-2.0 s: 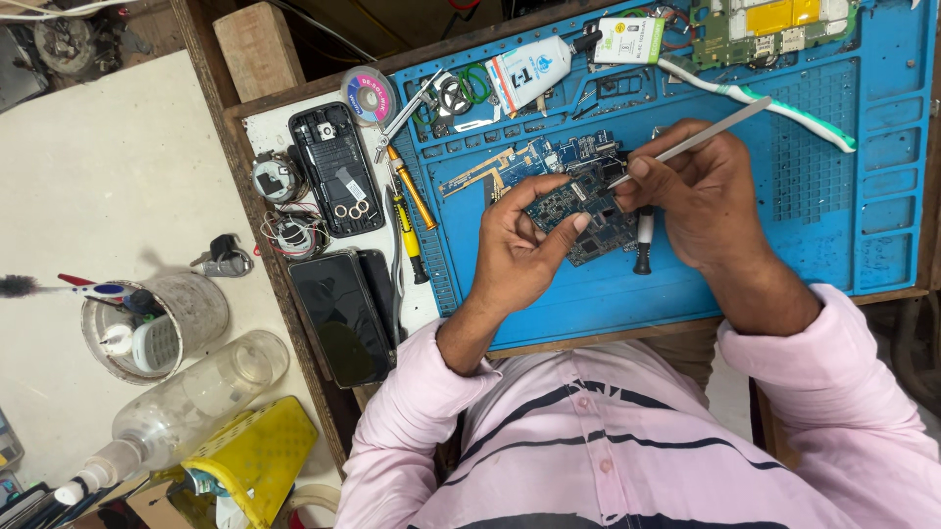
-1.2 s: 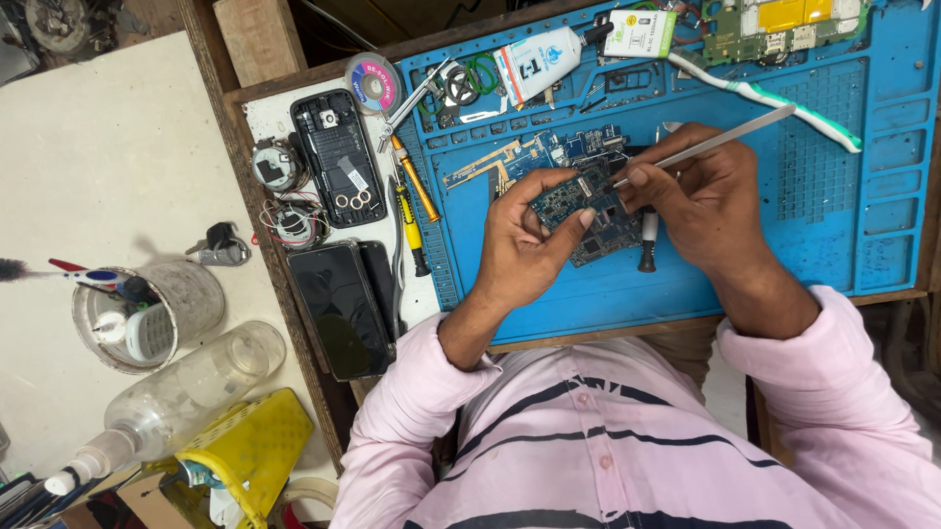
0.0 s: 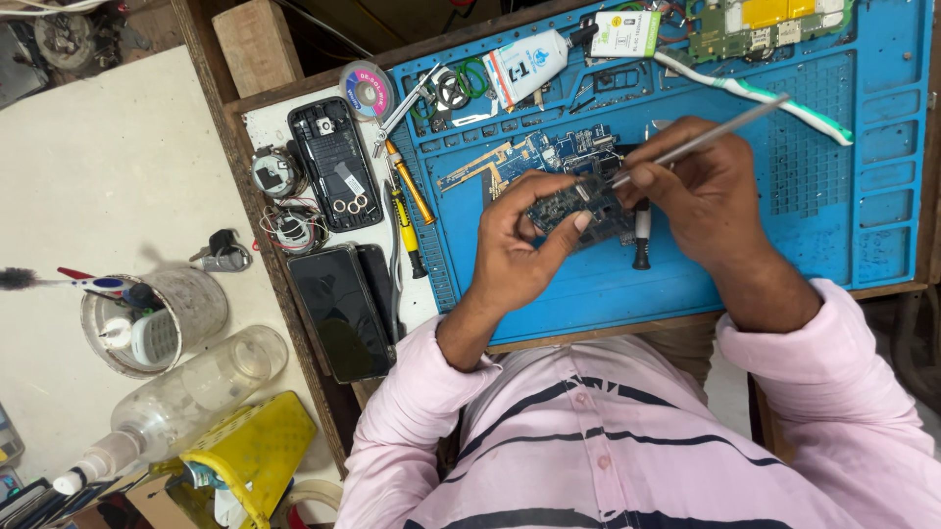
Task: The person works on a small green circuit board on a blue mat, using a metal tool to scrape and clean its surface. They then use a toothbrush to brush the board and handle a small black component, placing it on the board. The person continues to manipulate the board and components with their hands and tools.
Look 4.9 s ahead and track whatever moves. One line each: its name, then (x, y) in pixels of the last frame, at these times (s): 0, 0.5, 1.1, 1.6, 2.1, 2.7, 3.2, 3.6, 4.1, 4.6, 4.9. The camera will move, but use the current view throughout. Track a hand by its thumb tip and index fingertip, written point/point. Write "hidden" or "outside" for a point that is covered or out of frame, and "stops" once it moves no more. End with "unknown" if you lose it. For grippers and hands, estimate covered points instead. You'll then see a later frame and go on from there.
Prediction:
dark teal circuit board: (569, 201) (560, 168) (564, 170) (562, 170) (561, 170) (562, 167) (574, 171) (590, 167) (582, 171) stops
metal tweezers: (701, 140) (706, 179) (708, 182) (706, 179) (704, 175) (699, 169) (709, 187) (734, 172) (709, 216) (707, 197) (710, 189)
left hand: (583, 218)/(580, 185) (581, 230)/(592, 239) (585, 227)/(589, 239) (583, 227)/(589, 239) (582, 224)/(590, 237) (572, 209)/(587, 221) (580, 213)/(588, 219) (565, 229)/(497, 145) (565, 202)/(549, 126) (595, 219)/(585, 152) (602, 219)/(580, 140)
right hand: (636, 168)/(637, 160) (661, 200)/(664, 180) (655, 193)/(663, 182) (650, 187)/(659, 180) (645, 184)/(656, 179) (655, 181)/(661, 171) (655, 199)/(664, 179) (686, 188)/(698, 166) (651, 216)/(669, 192) (653, 202)/(672, 186) (658, 197)/(676, 183)

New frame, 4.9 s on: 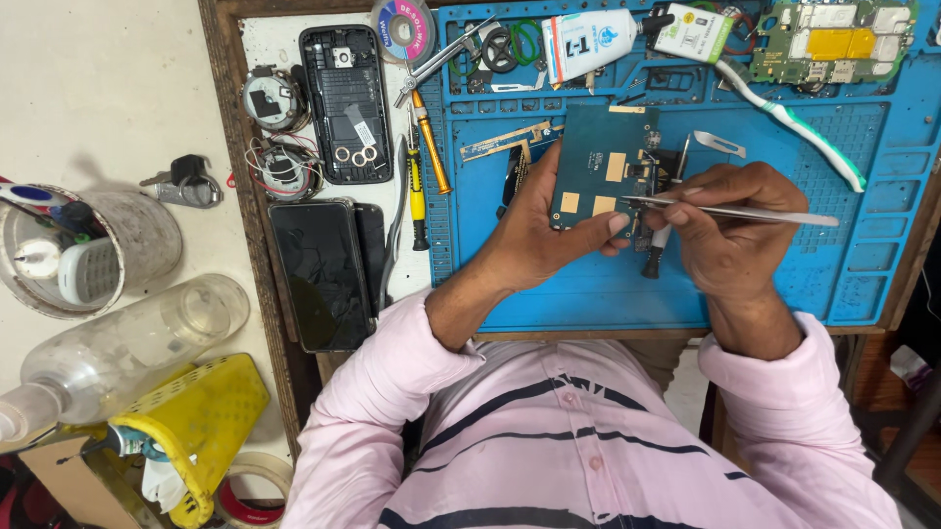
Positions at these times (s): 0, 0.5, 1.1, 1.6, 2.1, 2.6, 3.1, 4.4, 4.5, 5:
dark teal circuit board: (600, 169) (594, 161) (603, 167) (594, 186) (587, 189) (585, 189) (585, 191) (611, 171) (607, 178) (592, 174)
metal tweezers: (731, 210) (723, 199) (728, 191) (724, 206) (717, 215) (715, 220) (714, 223) (742, 203) (738, 205) (713, 225)
left hand: (619, 221)/(610, 136) (613, 209)/(604, 138) (618, 210)/(615, 163) (616, 211)/(603, 174) (615, 213)/(596, 175) (613, 212)/(595, 177) (615, 210)/(597, 175) (605, 210)/(624, 188) (596, 199)/(620, 201) (600, 211)/(612, 201)
right hand: (678, 208)/(697, 198) (678, 202)/(691, 186) (692, 195)/(698, 182) (677, 208)/(687, 198) (668, 213)/(679, 203) (662, 213)/(676, 206) (663, 215)/(677, 208) (708, 201)/(712, 194) (700, 205)/(708, 195) (661, 216)/(675, 204)

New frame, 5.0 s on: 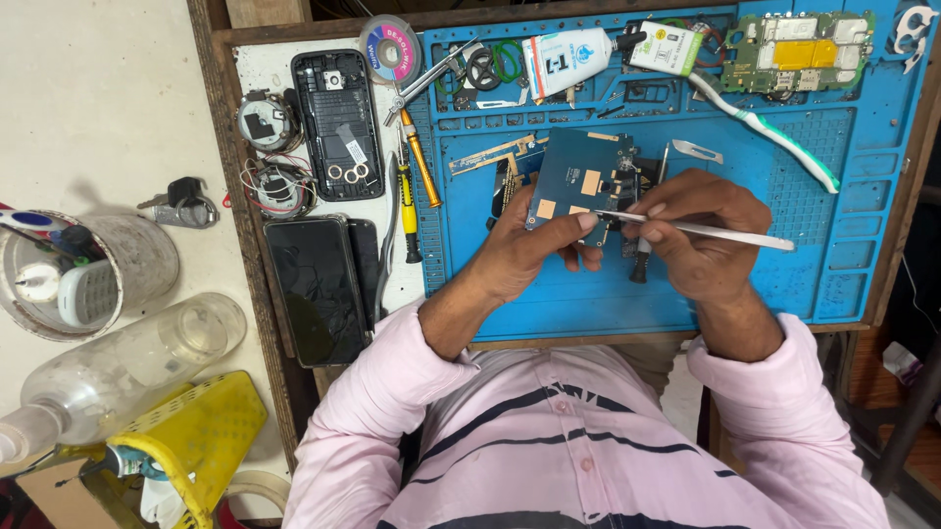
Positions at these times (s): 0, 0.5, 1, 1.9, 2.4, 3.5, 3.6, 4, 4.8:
dark teal circuit board: (578, 184) (585, 176) (602, 182) (621, 186) (623, 188) (625, 183) (618, 182) (594, 162) (561, 172)
metal tweezers: (695, 229) (694, 237) (700, 268) (729, 267) (736, 263) (750, 241) (733, 243) (715, 207) (680, 190)
left hand: (586, 219)/(598, 210) (587, 208)/(598, 208) (596, 215)/(611, 225) (609, 222)/(629, 233) (613, 219)/(634, 233) (628, 217)/(651, 220) (622, 221)/(646, 217) (608, 213)/(623, 206) (597, 208)/(592, 178)
right hand: (646, 222)/(659, 210) (622, 221)/(645, 215) (630, 224)/(655, 230) (642, 231)/(679, 235) (646, 230)/(686, 225) (666, 213)/(700, 208) (661, 218)/(688, 212) (664, 210)/(678, 192) (616, 205)/(619, 188)

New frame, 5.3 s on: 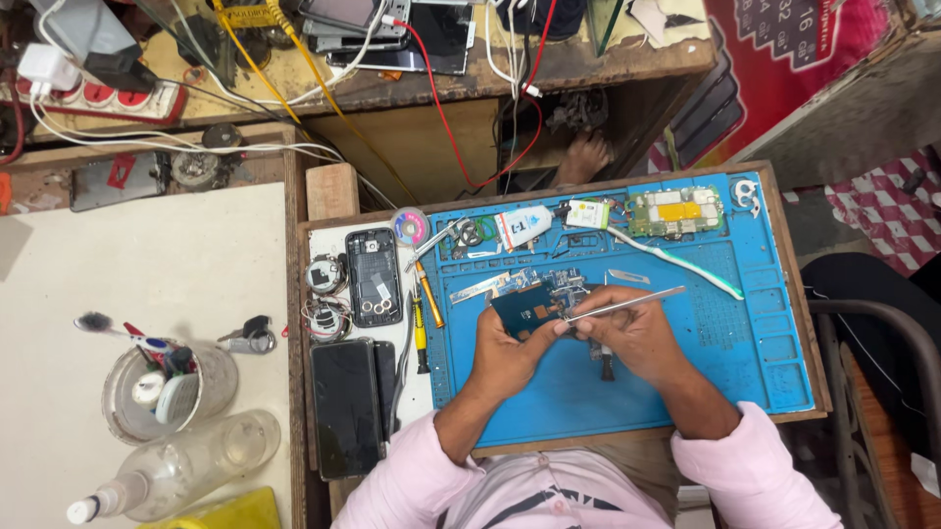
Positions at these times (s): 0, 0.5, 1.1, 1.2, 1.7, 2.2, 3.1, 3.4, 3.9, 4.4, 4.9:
dark teal circuit board: (526, 310) (535, 315) (542, 322) (541, 323) (535, 322) (526, 321) (506, 305) (499, 312) (506, 313) (515, 300) (518, 301)
metal tweezers: (626, 304) (628, 290) (631, 297) (632, 298) (633, 293) (632, 298) (637, 311) (630, 333) (669, 311) (722, 215) (741, 227)
left hand: (563, 325)/(556, 305) (559, 321)/(560, 315) (561, 326)/(558, 319) (559, 324)/(558, 319) (563, 328)/(562, 324) (555, 326)/(553, 325) (550, 330)/(535, 312) (543, 328)/(531, 305) (539, 323)/(519, 292) (541, 320)/(464, 254) (544, 323)/(490, 249)
right hand: (582, 324)/(578, 312) (590, 317)/(594, 303) (588, 319)/(594, 312) (586, 320)/(594, 313) (592, 319)/(597, 310) (580, 323)/(586, 316) (582, 329)/(590, 318) (568, 340)/(575, 328) (601, 299)/(600, 294) (666, 241)/(692, 203) (673, 248)/(704, 216)

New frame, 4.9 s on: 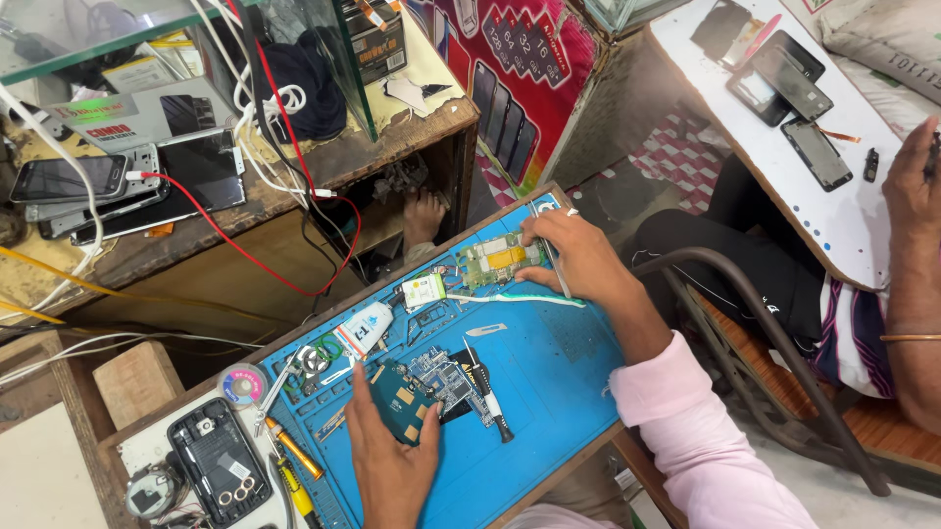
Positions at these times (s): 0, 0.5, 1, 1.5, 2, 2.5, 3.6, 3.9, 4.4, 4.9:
dark teal circuit board: (397, 401) (395, 401) (395, 404) (413, 412) (433, 420) hidden hidden hidden hidden hidden
metal tweezers: (551, 253) (590, 248) (539, 290) (473, 351) (505, 283) (495, 285) (477, 292) stops
green circuit board with yellow tape: (501, 260) (511, 258) (449, 323) (427, 405) (403, 392) (402, 404) stops
small scalpel blade: (487, 329) (487, 329) (487, 329) (487, 329) (487, 329) (487, 329) hidden hidden (431, 378) (432, 377)
left hand: (436, 406)/(347, 362) (434, 409)/(362, 364) (435, 411)/(373, 369) (441, 423)/(388, 375) (413, 403)/(361, 375) (405, 397)/(352, 367) (397, 394)/(347, 363) (400, 396)/(358, 362) stops
right hand: (519, 280)/(529, 243) (540, 253)/(552, 244) (483, 308)/(487, 298) (468, 380)/(467, 361) (553, 240)/(531, 234) (558, 249)/(534, 240) (501, 346)/(493, 332) (470, 381)/(450, 383) (453, 364)/(436, 371) (452, 366)/(432, 370)

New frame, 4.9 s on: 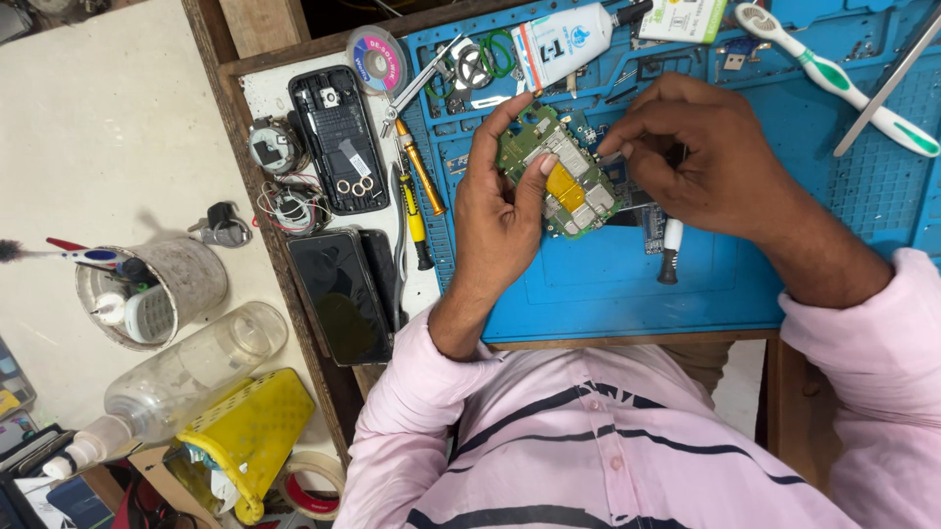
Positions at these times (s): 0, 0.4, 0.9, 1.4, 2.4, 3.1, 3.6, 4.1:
right hand: (637, 151)/(610, 146) (634, 153)/(612, 147) (631, 163)/(609, 154) (637, 157)/(609, 154) (633, 155)/(596, 160) (633, 153)/(600, 154) stops

